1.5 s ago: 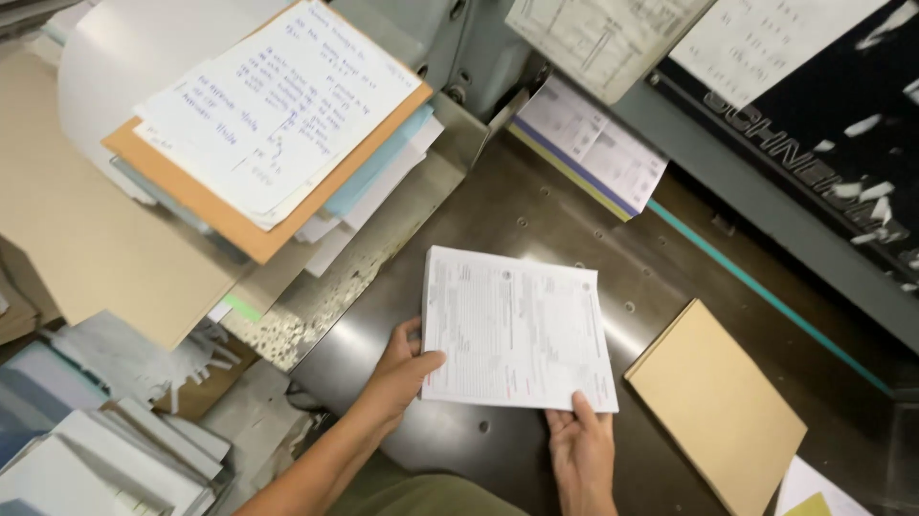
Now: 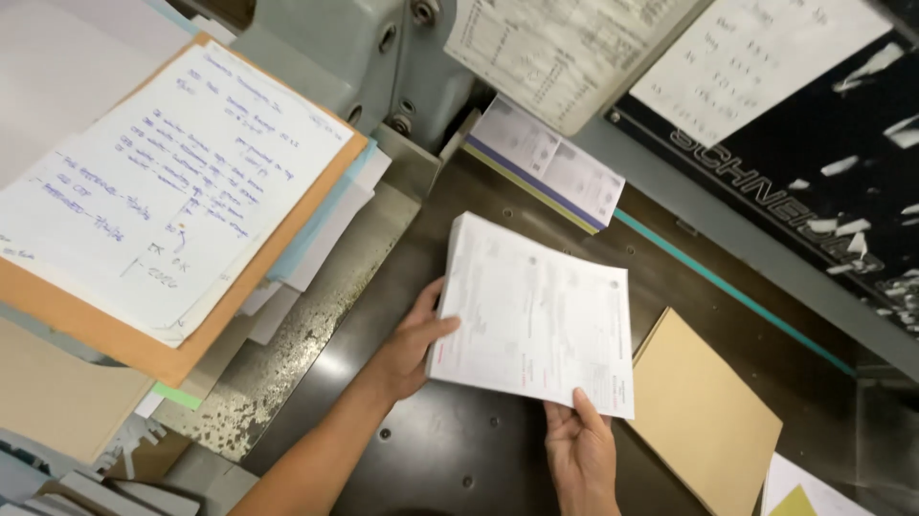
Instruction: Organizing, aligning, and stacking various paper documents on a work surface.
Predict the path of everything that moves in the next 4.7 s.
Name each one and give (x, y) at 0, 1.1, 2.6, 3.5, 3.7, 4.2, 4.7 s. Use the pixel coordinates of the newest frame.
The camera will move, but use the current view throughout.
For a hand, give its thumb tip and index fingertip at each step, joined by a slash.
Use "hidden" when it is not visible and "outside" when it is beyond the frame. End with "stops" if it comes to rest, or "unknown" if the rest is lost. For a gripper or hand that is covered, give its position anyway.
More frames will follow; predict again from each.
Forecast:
stack of white printed forms: (534, 315) (572, 155) hidden hidden hidden hidden hidden
thick stack of forms with purple and yellow layers: (546, 166) (526, 182) (527, 148) (557, 132) (556, 136) (567, 142) (569, 145)
left hand: (454, 313)/(458, 280) (479, 161)/(518, 153) (422, 343)/(422, 320) (442, 364)/(441, 338) (443, 368)/(443, 344) (445, 369)/(445, 352) (444, 369)/(443, 356)
right hand: (579, 390)/(591, 370) (614, 183)/(608, 165) (612, 171)/(594, 188) (641, 148)/(613, 155) (614, 167)/(612, 166) (620, 168)/(615, 165) (616, 176)/(613, 172)

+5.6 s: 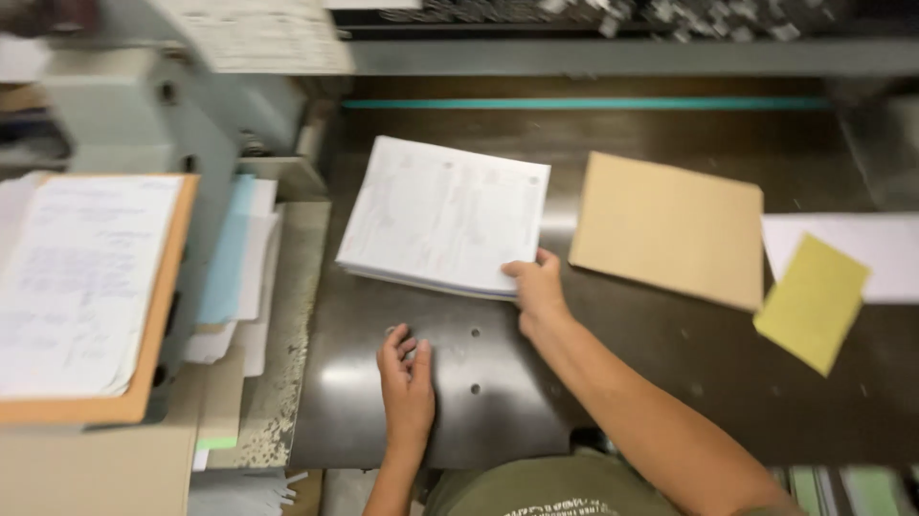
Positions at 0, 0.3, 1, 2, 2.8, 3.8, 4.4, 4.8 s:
thick stack of forms with purple and yellow layers: (447, 218) (449, 257) (458, 266) (444, 269) (443, 268) (465, 203) (440, 190) (504, 154)
stack of tan cardboard sheets: (669, 229) (669, 229) (645, 242) (666, 296) stops
left hand: (427, 348)/(413, 330) (416, 372)/(399, 355) (435, 379)/(436, 372) (424, 368)/(430, 357) (318, 353)/(349, 351) (395, 290)/(404, 271) (414, 259)/(399, 231) (463, 184)/(451, 155)
right hand: (506, 265)/(529, 248) (527, 352)/(521, 335) (619, 272)/(628, 249) (531, 268)/(510, 244) (508, 375)/(498, 327) (556, 234)/(533, 235) (520, 212)/(509, 193) (568, 160)/(564, 146)

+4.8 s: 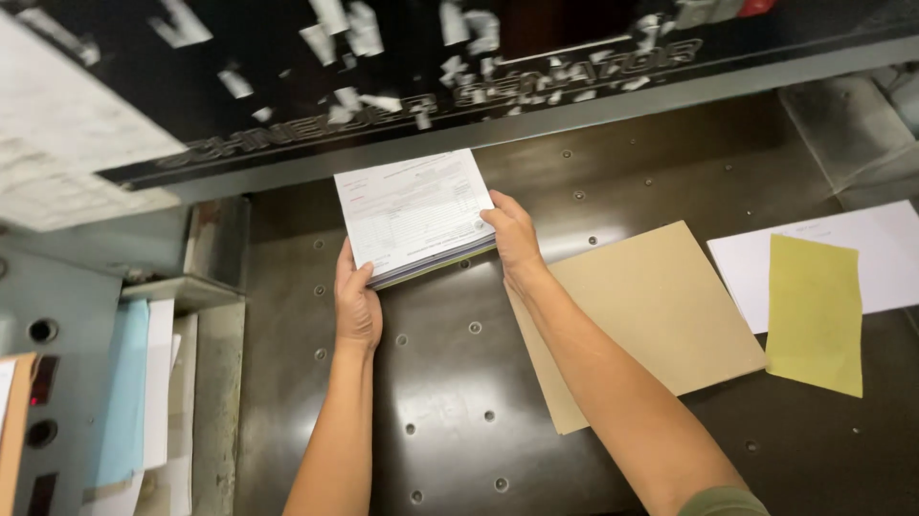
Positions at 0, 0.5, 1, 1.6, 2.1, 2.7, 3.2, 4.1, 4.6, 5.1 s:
thick stack of forms with purple and yellow layers: (418, 215) (500, 176) (513, 179) (517, 171) (514, 176) (513, 175) (513, 169) (509, 169) (510, 152) (518, 184)
left hand: (370, 265)/(357, 231) (450, 202)/(429, 171) (462, 201)/(451, 166) (484, 208)/(438, 171) (485, 207)/(444, 173) (489, 208)/(441, 173) (486, 205)/(435, 171) (483, 199)/(442, 167) (498, 217)/(482, 218) (529, 216)/(523, 230)
right hand: (485, 210)/(483, 191) (562, 170)/(564, 148) (568, 173)/(568, 144) (558, 186)/(581, 137) (550, 190)/(574, 139) (550, 193)/(572, 139) (552, 189)/(578, 134) (549, 181)/(566, 133) (694, 338)/(689, 316) (703, 499)/(712, 485)

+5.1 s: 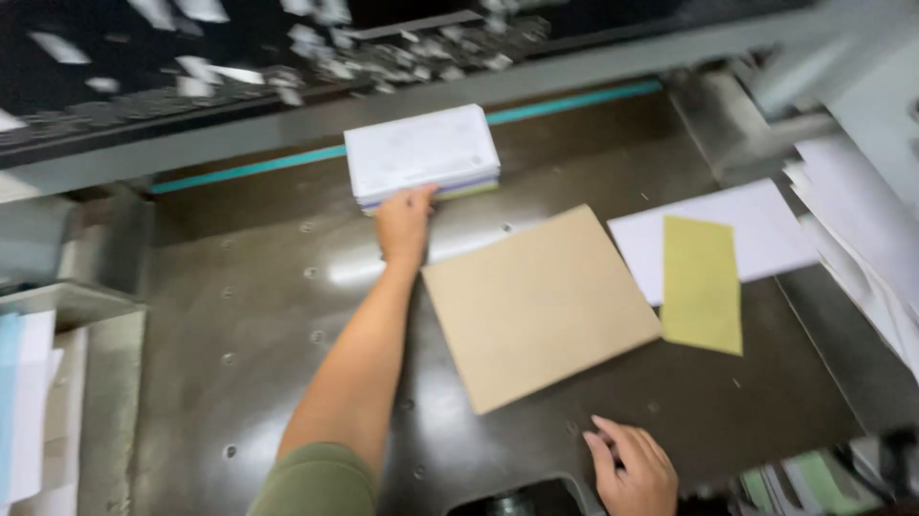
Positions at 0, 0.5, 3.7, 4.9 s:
yellow paper sheet: (701, 284) (701, 284) (701, 284) (793, 337)
left hand: (431, 185)/(429, 202) (419, 176)/(417, 195) (428, 187)/(421, 209) (533, 340)/(510, 302)
right hand: (592, 438)/(600, 425) (583, 436)/(587, 432) (583, 451)/(588, 449) (781, 416)/(800, 407)

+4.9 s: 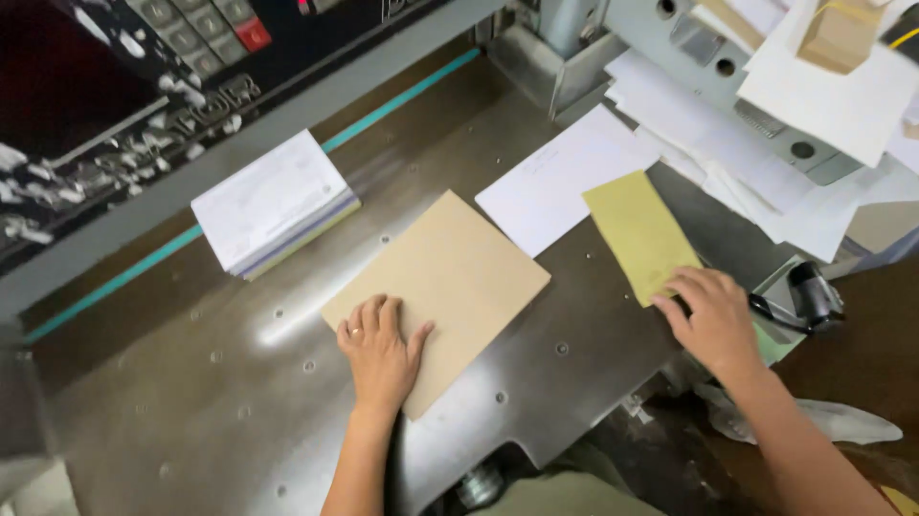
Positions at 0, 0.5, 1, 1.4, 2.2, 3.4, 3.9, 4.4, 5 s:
stack of tan cardboard sheets: (435, 297) (333, 396) (180, 507) (168, 492) stops
yellow paper sheet: (642, 236) (631, 249) (631, 249) (660, 241) (628, 213) stops
long white paper with handwriting: (563, 179) (561, 185) (452, 301) (471, 325) (459, 409) (422, 365) (316, 289) (243, 184) hidden
left hand: (427, 326)/(394, 301) (341, 424)/(295, 421) outside (475, 395)/(432, 375) (463, 497)/(409, 462) (385, 435)/(373, 420) (261, 362)/(268, 350) (157, 218)/(159, 216) (117, 189)/(119, 185)
right hand: (656, 305)/(668, 292) (514, 275)/(520, 238) (454, 417)/(432, 368) (575, 276)/(577, 250) (486, 326)/(478, 314) (496, 314)/(486, 297) (425, 262)/(414, 244) (308, 148)/(304, 140) (321, 88)/(314, 87)

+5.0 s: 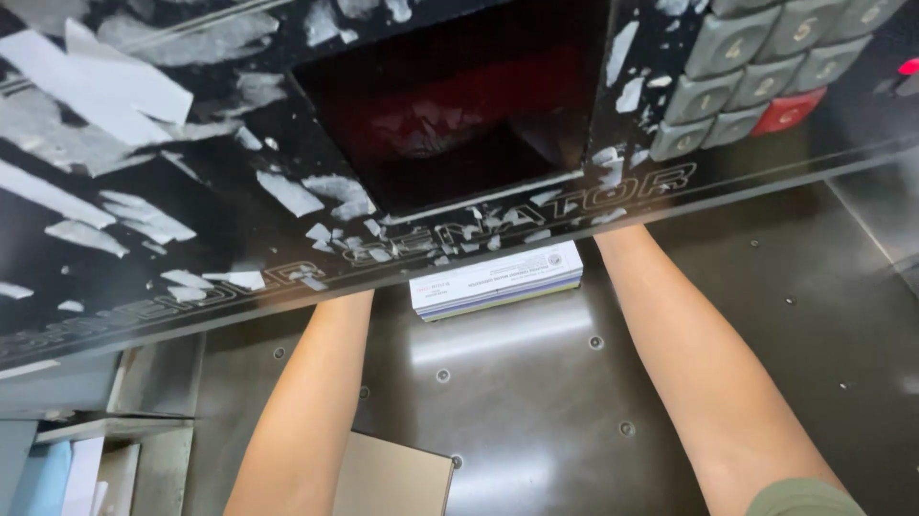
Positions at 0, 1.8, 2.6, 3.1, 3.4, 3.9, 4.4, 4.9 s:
thick stack of forms with purple and yellow layers: (495, 281) (478, 266) (478, 268) (480, 263) (479, 264) (490, 267) stops
left hand: (373, 204)/(375, 200) (483, 292)/(469, 313) (483, 292)/(468, 313) (484, 288)/(469, 315) (484, 290)/(471, 313) (493, 286)/(478, 312) stops

